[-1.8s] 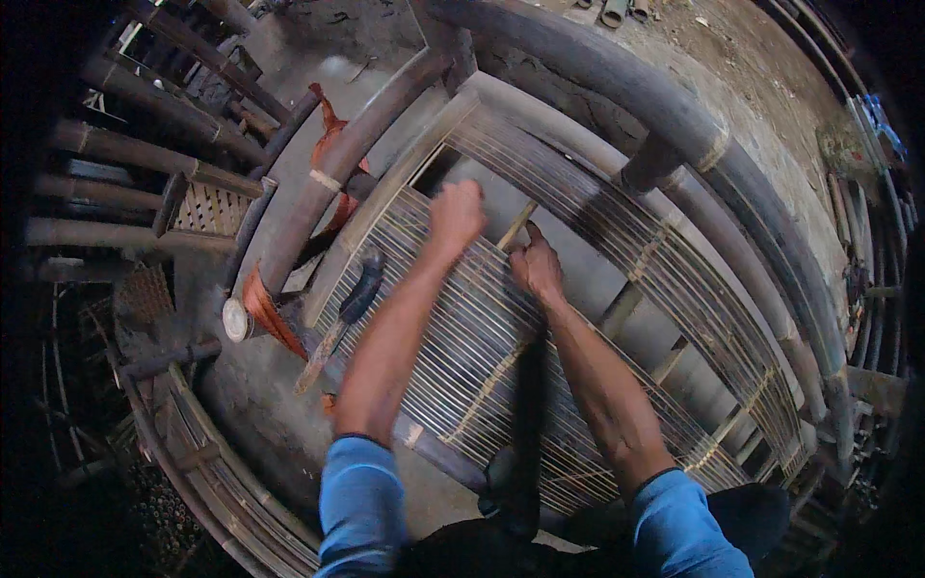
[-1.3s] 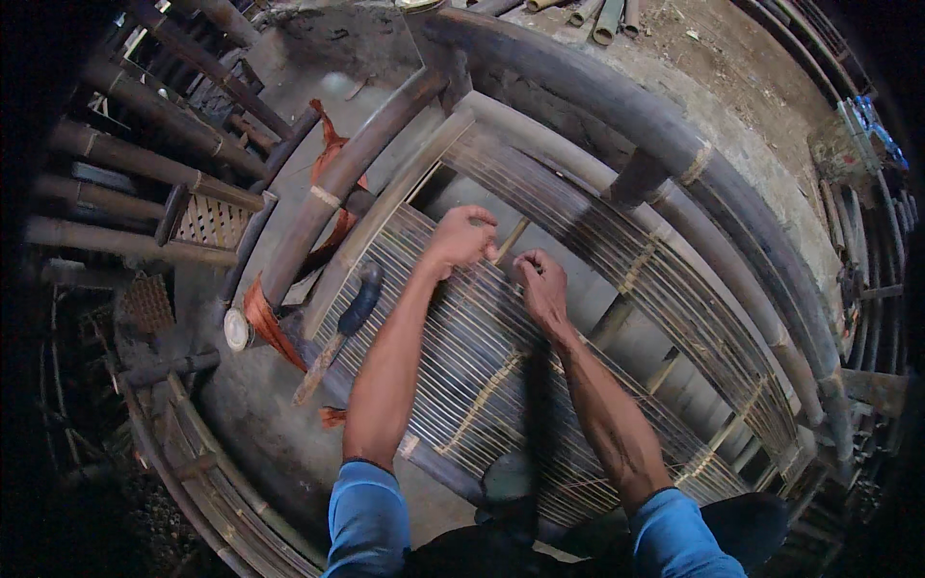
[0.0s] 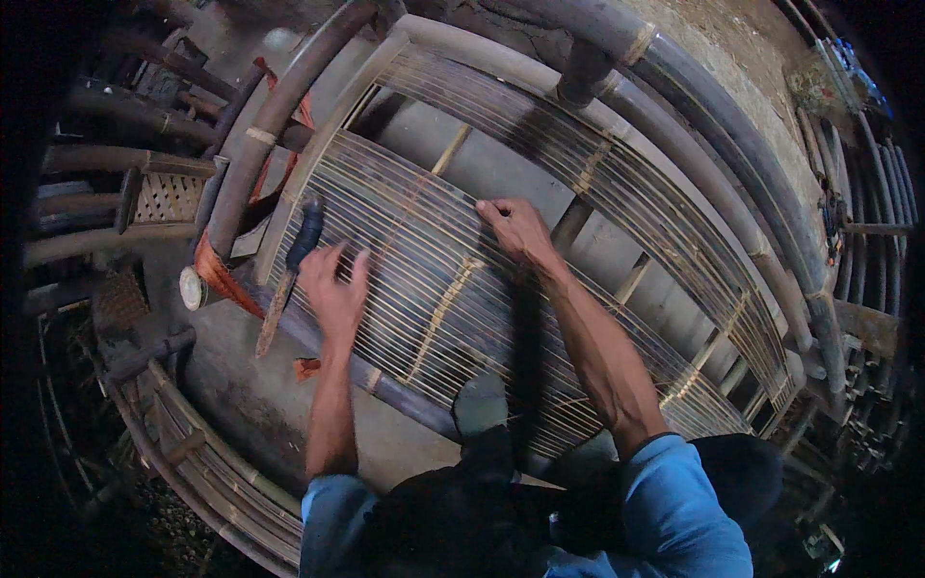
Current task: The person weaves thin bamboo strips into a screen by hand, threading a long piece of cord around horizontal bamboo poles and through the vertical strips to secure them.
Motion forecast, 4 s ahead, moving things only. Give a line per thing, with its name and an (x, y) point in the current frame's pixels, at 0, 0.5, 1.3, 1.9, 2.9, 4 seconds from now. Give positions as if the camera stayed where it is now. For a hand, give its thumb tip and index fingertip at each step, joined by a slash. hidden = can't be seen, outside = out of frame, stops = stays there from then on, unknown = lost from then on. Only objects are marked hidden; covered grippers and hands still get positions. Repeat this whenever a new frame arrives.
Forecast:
thin reddish binding cord: (397, 220) (411, 211) (421, 204) (369, 206) (340, 213) (435, 173)
long thin bamboo strip: hidden hidden hidden (569, 177) (553, 230) (542, 236)
left hand: (354, 259)/(336, 250) (399, 216)/(390, 217) (332, 211)/(345, 239) (275, 206)/(278, 229) (230, 225)/(238, 243) (427, 148)/(422, 142)
right hand: (481, 204)/(484, 214) (477, 205)/(481, 212) (479, 208)/(483, 212) (569, 192)/(565, 170) (552, 233)/(562, 235) (450, 173)/(456, 169)

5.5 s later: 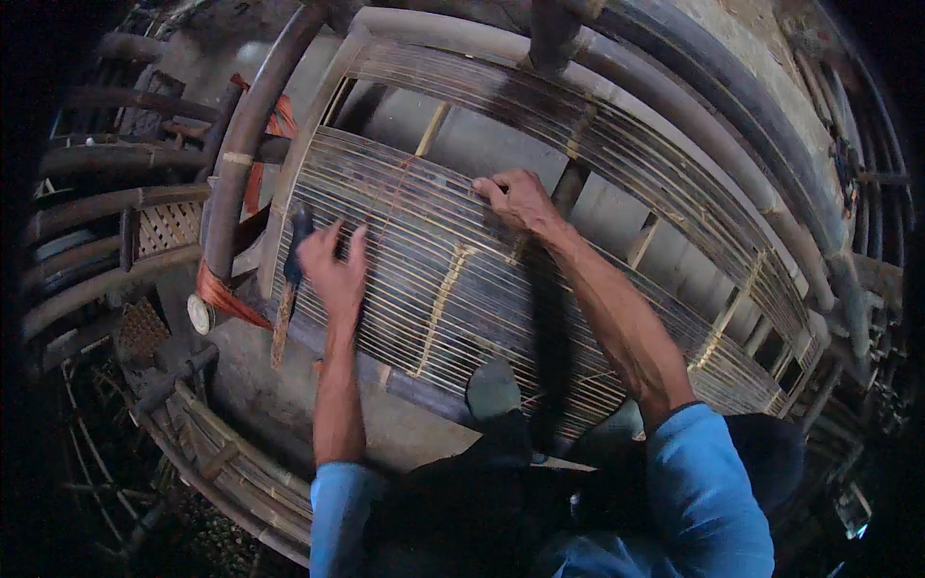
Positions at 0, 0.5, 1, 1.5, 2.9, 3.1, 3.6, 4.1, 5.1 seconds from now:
thin reddish binding cord: (390, 207) (392, 187) (386, 184) hidden hidden hidden hidden hidden hidden
thin reddish binding cord: hidden hidden hidden hidden (559, 231) (599, 248) (597, 253) (626, 264) (585, 278)
left hand: (358, 231)/(341, 222) (370, 196)/(367, 205) (312, 198)/(335, 229) (284, 206)/(275, 210) (386, 118)/(409, 127) (466, 115)/(483, 125) (608, 230)/(610, 219) (651, 250)/(660, 238) (530, 288)/(520, 271)
right hand: (478, 185)/(491, 197) (476, 183)/(485, 188) (480, 182)/(490, 189) (555, 180)/(554, 173) (645, 287)/(651, 275) (682, 273)/(674, 272) (643, 255)/(641, 246) (662, 272)/(651, 266) (642, 274)/(637, 275)

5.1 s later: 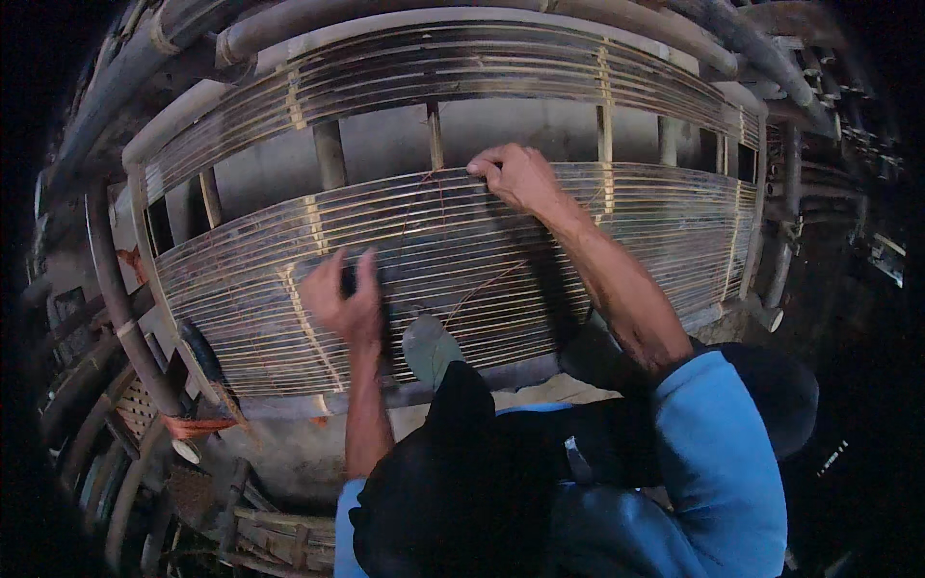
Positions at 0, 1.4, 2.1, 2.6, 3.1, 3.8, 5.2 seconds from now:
thin reddish binding cord: (415, 210) (401, 248) (407, 213) (443, 194) hidden hidden hidden
thin reddish binding cord: (484, 283) (484, 283) (484, 283) (515, 237) (572, 132) (654, 189) (624, 181)
left hand: (366, 258)/(344, 251) (328, 256)/(353, 283) (316, 278)/(340, 296) (492, 279)/(486, 270) (502, 141)/(492, 140) (574, 131)/(569, 133) (593, 152)/(581, 165)
right hand: (472, 164)/(475, 167) (401, 258)/(412, 233) (448, 299)/(426, 278) (553, 218)/(557, 208) (634, 150)/(631, 135) (752, 259)/(747, 261) (681, 220)/(655, 213)

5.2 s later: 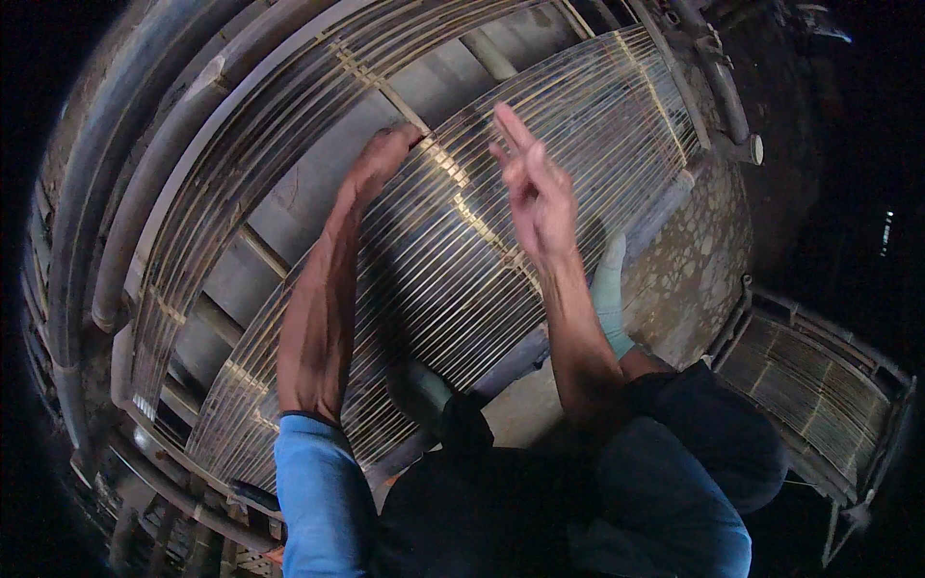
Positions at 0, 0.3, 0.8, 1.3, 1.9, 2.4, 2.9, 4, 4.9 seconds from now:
thin reddish binding cord: (470, 130) (471, 133) (490, 153) hidden hidden hidden hidden hidden hidden
thin reddish binding cord: hidden hidden hidden hidden (593, 71) (612, 51) (562, 36) (665, 129) (591, 56)
left hand: (418, 130)/(425, 146) (423, 139)/(405, 159) (412, 141)/(395, 167) (429, 153)/(396, 158) (339, 125)/(331, 104) (637, 86)/(624, 56) (519, 59)/(508, 62) (537, 29)/(532, 37) (549, 43)/(538, 53)
right hand: (528, 140)/(496, 155) (581, 106)/(553, 124) (551, 157)/(573, 180) (711, 141)/(708, 131) (593, 69)/(598, 70) (615, 38)/(608, 40) (602, 25)/(588, 16) (779, 270)/(769, 255) (628, 31)/(612, 32)

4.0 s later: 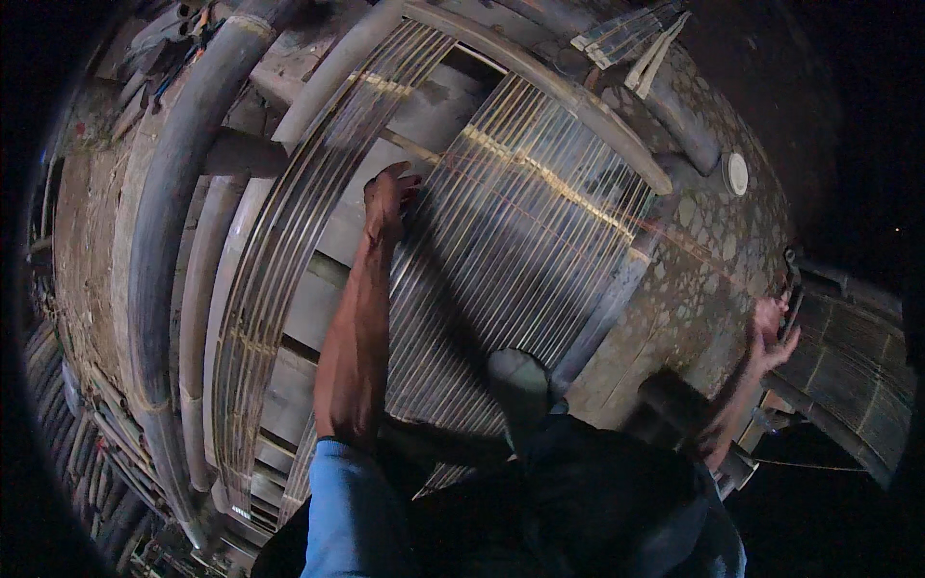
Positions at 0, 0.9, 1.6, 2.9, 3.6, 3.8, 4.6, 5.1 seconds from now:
thin reddish binding cord: (593, 214) (462, 170) (474, 195) hidden (474, 180) (443, 197) (412, 151) (466, 166)
long thin bamboo strip: hidden hidden (323, 239) (344, 314) (348, 300) (348, 300) hidden hidden
left hand: (397, 164)/(408, 161) (419, 170)/(423, 176) (367, 210)/(350, 200) (348, 337)/(340, 335) (430, 291)/(420, 275) (485, 251)/(466, 220) (411, 171)/(411, 172) (399, 167)/(399, 166)
right hand: (795, 322)/(785, 298) (478, 123)/(458, 140) (492, 227)/(505, 254) (440, 122)/(453, 92) (471, 186)/(483, 182) (428, 205)/(438, 200) (443, 139)/(421, 131) (592, 150)/(575, 154)

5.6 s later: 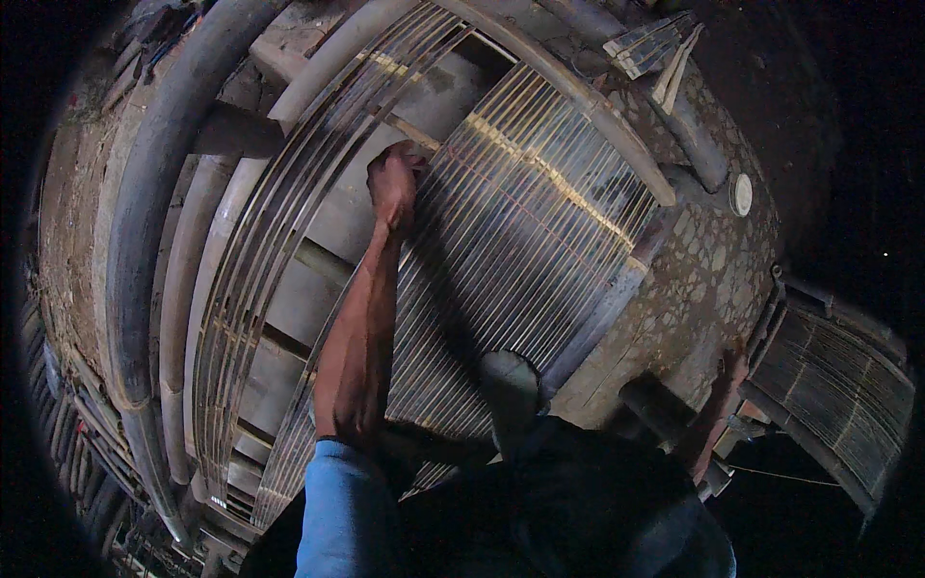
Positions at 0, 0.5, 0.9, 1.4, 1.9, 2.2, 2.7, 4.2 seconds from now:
thin reddish binding cord: (542, 231) (437, 164) (449, 158) (449, 160) (443, 144) (446, 153) (481, 241) hidden
left hand: (392, 144)/(400, 143) (410, 148)/(412, 153) (404, 141)/(414, 152) (402, 138)/(412, 153) (403, 139)/(408, 160) (413, 147)/(412, 163) (347, 214)/(347, 209) (323, 466)/(341, 464)
right hand: (738, 330)/(737, 318) (454, 175)/(465, 152) (466, 164)/(475, 156) (467, 170)/(484, 171) (500, 85)/(501, 124) (462, 147)/(489, 178) (502, 377)/(516, 358) (336, 487)/(332, 469)

